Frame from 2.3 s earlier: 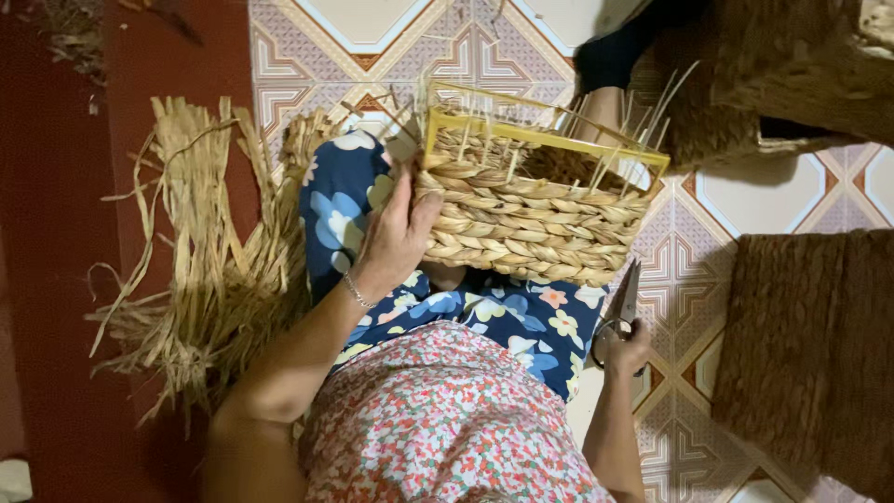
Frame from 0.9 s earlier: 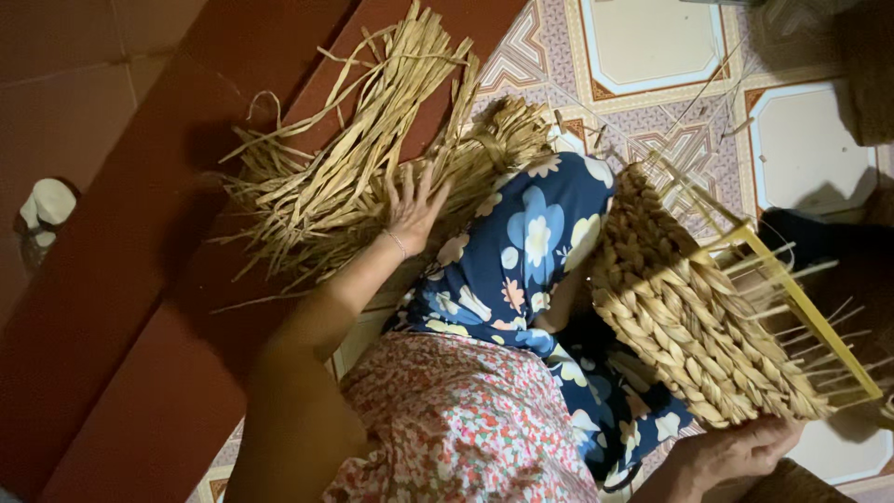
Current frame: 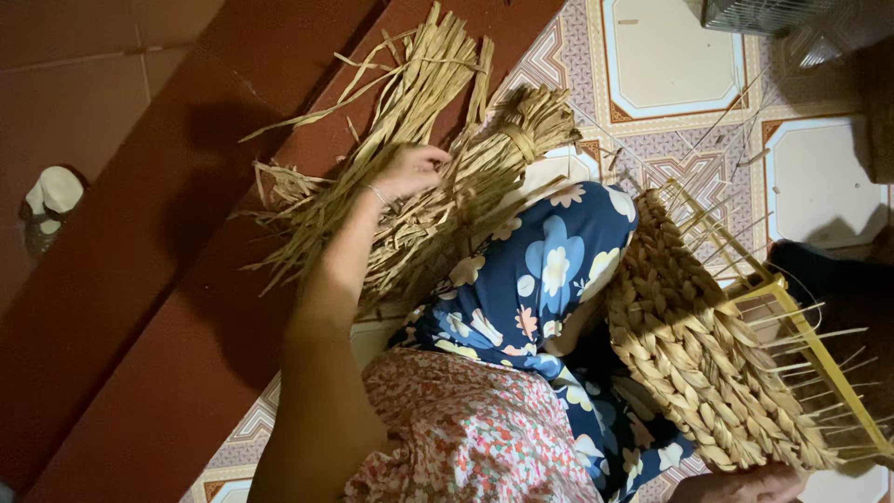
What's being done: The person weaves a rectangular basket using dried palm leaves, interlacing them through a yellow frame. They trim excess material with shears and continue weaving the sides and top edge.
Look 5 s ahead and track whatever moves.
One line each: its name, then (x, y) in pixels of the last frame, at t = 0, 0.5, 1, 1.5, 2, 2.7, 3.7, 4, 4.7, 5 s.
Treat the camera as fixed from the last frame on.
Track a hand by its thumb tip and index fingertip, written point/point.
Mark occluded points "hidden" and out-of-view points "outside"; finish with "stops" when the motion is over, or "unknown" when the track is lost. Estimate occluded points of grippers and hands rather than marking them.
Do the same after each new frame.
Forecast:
woven basket with yellow frame: (726, 342) (724, 334) (725, 353) (725, 353) (725, 353) (725, 353) (727, 368) (698, 355) (705, 360) (710, 364)
long dried leaf strand: hidden hidden (493, 159) (638, 348) (683, 367) (647, 378) (842, 471) (827, 436) (817, 352) (825, 351)
left hand: (440, 182)/(448, 161) (391, 121)/(389, 127) (452, 204)/(468, 199) (508, 266)/(522, 272) (559, 375)/(593, 369) (651, 362)/(673, 338) (779, 370)/(804, 364) (743, 325)/(746, 325) (777, 341)/(781, 337) (768, 327)/(789, 338)
right hand: (766, 463)/(788, 455) (762, 451)/(794, 445) (720, 431)/(726, 418) (685, 341)/(641, 319) (686, 380)/(666, 366) (647, 399)/(632, 379) (847, 493)/(854, 500) (841, 452)/(851, 465) (814, 379)/(808, 388) (823, 381)/(820, 389)

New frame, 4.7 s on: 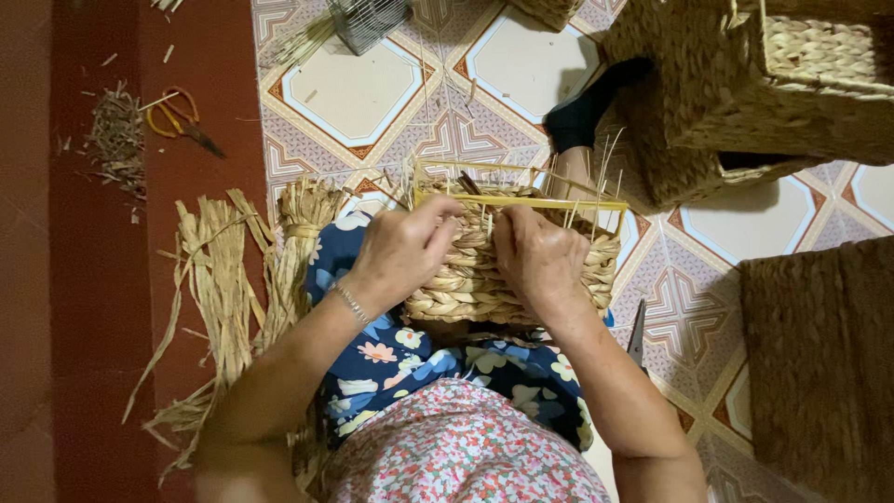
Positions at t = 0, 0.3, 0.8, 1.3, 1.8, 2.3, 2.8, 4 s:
long dried leaf strand: (482, 198) (475, 197) (474, 208) (472, 219) (471, 230) (439, 238) (426, 234) (396, 237)
left hand: (453, 218)/(457, 211) (435, 218)/(447, 212) (447, 220)/(465, 190) (448, 232)/(445, 236) (448, 235)/(446, 238) (400, 241)/(386, 256) (353, 235)/(353, 237) (396, 253)/(399, 232)
right hand: (502, 212)/(509, 219) (498, 211)/(507, 215) (493, 217)/(500, 225) (507, 222)/(512, 222) (499, 236)/(503, 227) (491, 229)/(503, 224) (527, 247)/(534, 227) (478, 278)/(450, 225)

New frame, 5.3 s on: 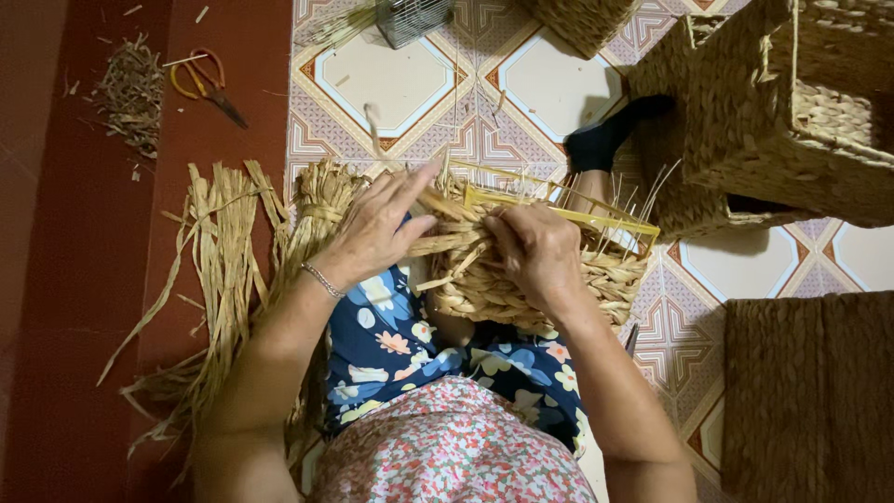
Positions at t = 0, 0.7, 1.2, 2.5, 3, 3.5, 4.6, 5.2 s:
woven basket with yellow frame: (538, 251) (541, 245) (541, 251) (530, 245) (539, 247) (536, 236) (513, 236) (520, 231)
long dried leaf strand: (444, 224) (434, 216) (446, 222) (452, 231) (446, 229) (448, 225) (436, 248) (444, 253)
long dried leaf strand: hidden hidden hidden hidden hidden (251, 194) (273, 194) (237, 189)
left hand: (431, 218)/(431, 163) (458, 283)/(434, 237) (436, 193)/(420, 158) (436, 213)/(440, 182) (403, 194)/(401, 184) (455, 259)/(438, 230) (284, 210)/(287, 221) (255, 208)/(233, 191)
right hand: (491, 219)/(503, 224) (484, 220)/(479, 200) (484, 214)/(493, 206) (632, 232)/(629, 227) (484, 229)/(480, 212) (480, 196)/(480, 187) (477, 207)/(482, 199) (479, 214)/(484, 201)

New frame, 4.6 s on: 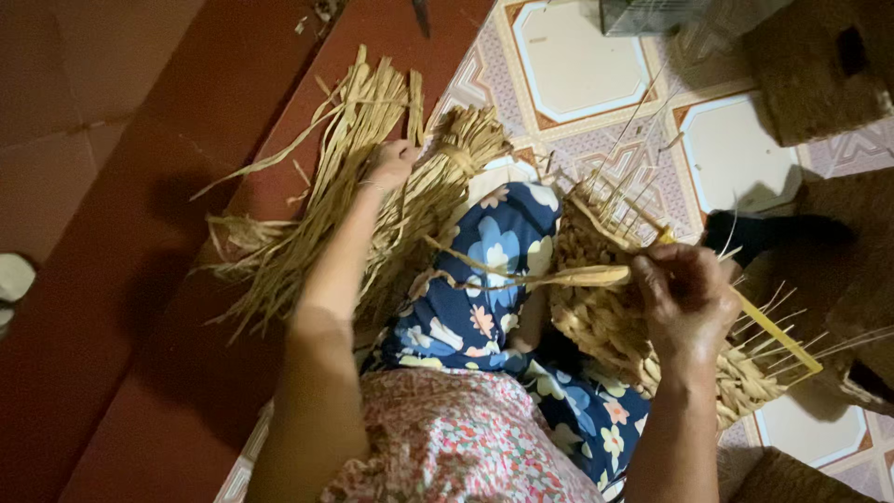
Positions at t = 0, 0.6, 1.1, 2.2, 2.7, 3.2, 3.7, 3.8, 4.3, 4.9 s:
woven basket with yellow frame: (664, 314) (670, 312) (693, 328) (694, 338) (703, 339) (692, 336) (673, 280) (666, 268) (606, 261) (605, 263)
long dried leaf strand: (573, 277) (575, 285) (587, 282) (604, 284) (612, 284) (599, 247) (640, 252) (635, 301) (561, 369) (594, 387)
long dried leaf strand: (415, 119) (398, 100) (537, 116) (550, 202) (567, 218) (520, 193) (784, 220) (844, 215) (742, 277) (706, 293)
left hand: (415, 139)/(409, 150) (403, 126)/(394, 100) (543, 142)/(552, 112) (614, 249)/(628, 254) (596, 295)/(603, 262) (625, 213)/(631, 206) (541, 256)/(548, 226) (558, 191)/(550, 137) (531, 201)/(517, 146) (644, 336)/(654, 329)
right hand: (643, 265)/(654, 262) (636, 272)/(651, 264) (658, 273)/(666, 263) (670, 264)/(682, 267) (669, 266)/(685, 264) (637, 262)/(654, 265) (814, 291)/(860, 312) (860, 327)/outside (703, 343)/(722, 331) (699, 344)/(718, 342)

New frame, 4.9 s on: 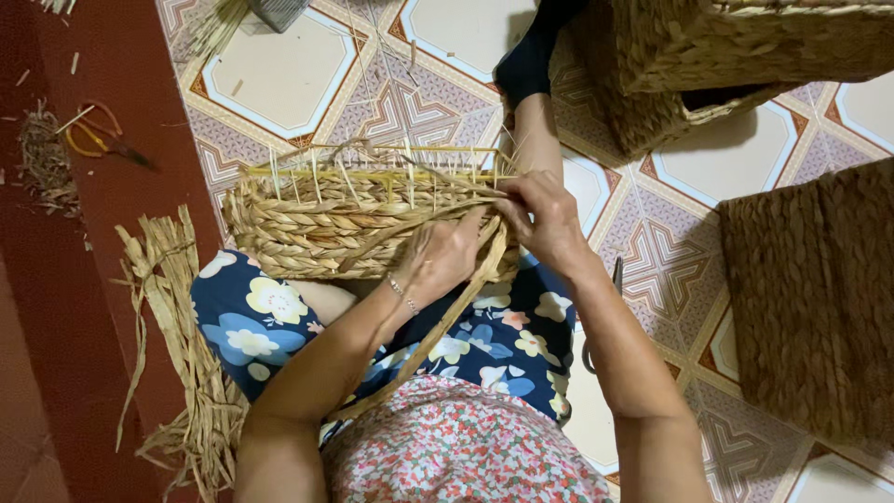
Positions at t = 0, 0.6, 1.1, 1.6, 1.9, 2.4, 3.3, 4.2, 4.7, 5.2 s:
long dried leaf strand: (454, 310) (459, 310) (457, 315) (484, 240) (456, 218) (378, 217) (376, 203) (400, 215) (330, 225) (314, 232)
long dried leaf strand: (433, 175) (408, 207) hidden hidden hidden hidden hidden hidden hidden hidden
left hand: (470, 229)/(475, 215) (482, 210)/(485, 216) (425, 209)/(430, 207) (467, 279)/(482, 241) (420, 218)/(436, 195) (449, 237)/(447, 220) (462, 234)/(468, 233) (391, 229)/(382, 212) (418, 218)/(414, 218) (423, 261)/(428, 242)
right hand: (500, 198)/(507, 185) (506, 192)/(507, 184) (494, 198)/(498, 190) (480, 206)/(477, 192) (493, 227)/(480, 202) (491, 212)/(488, 195) (481, 205)/(484, 186) (468, 192)/(486, 192) (468, 221)/(457, 198) (468, 202)/(469, 193)

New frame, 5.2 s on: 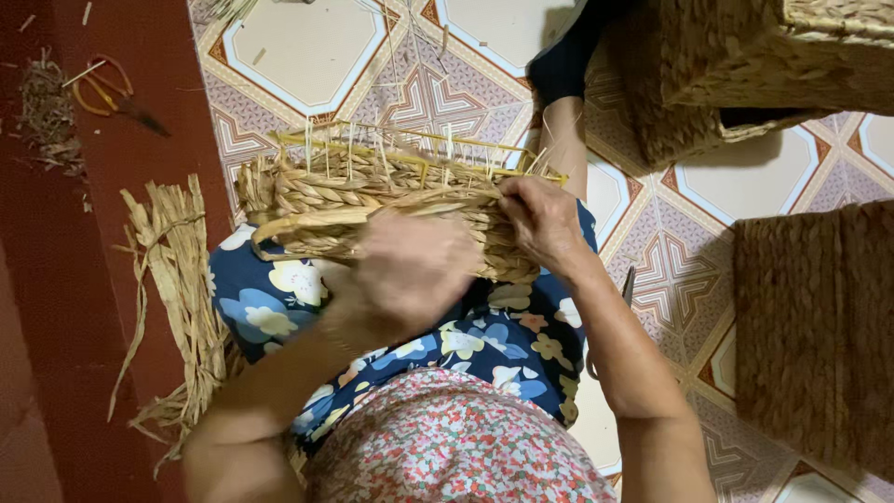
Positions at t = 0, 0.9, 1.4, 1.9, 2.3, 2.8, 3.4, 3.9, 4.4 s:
woven basket with yellow frame: (412, 205) (413, 209) (417, 210) (418, 205) (421, 210) (432, 213) (448, 212) (438, 214) (422, 211)
long dried leaf strand: (342, 217) (469, 243) (462, 241) (427, 240) (429, 269) (443, 292) (466, 291) (455, 292) (437, 283)
long dried leaf strand: hidden hidden hidden hidden hidden hidden (207, 248) (183, 305) (230, 274)
left hand: (460, 259)/(468, 240) (487, 241)/(484, 235) (437, 221)/(434, 222) (398, 196)/(384, 198) (403, 218)/(390, 221) (377, 238)/(372, 242) (234, 255)/(225, 248) (193, 244)/(193, 227) (311, 211)/(316, 186)
right hand: (502, 200)/(504, 190) (490, 191)/(490, 186) (491, 197)/(496, 193) (542, 221)/(557, 196) (540, 191)/(555, 167) (516, 188)/(522, 186) (528, 195)/(527, 189) (514, 199)/(512, 191) (498, 198)/(503, 191)

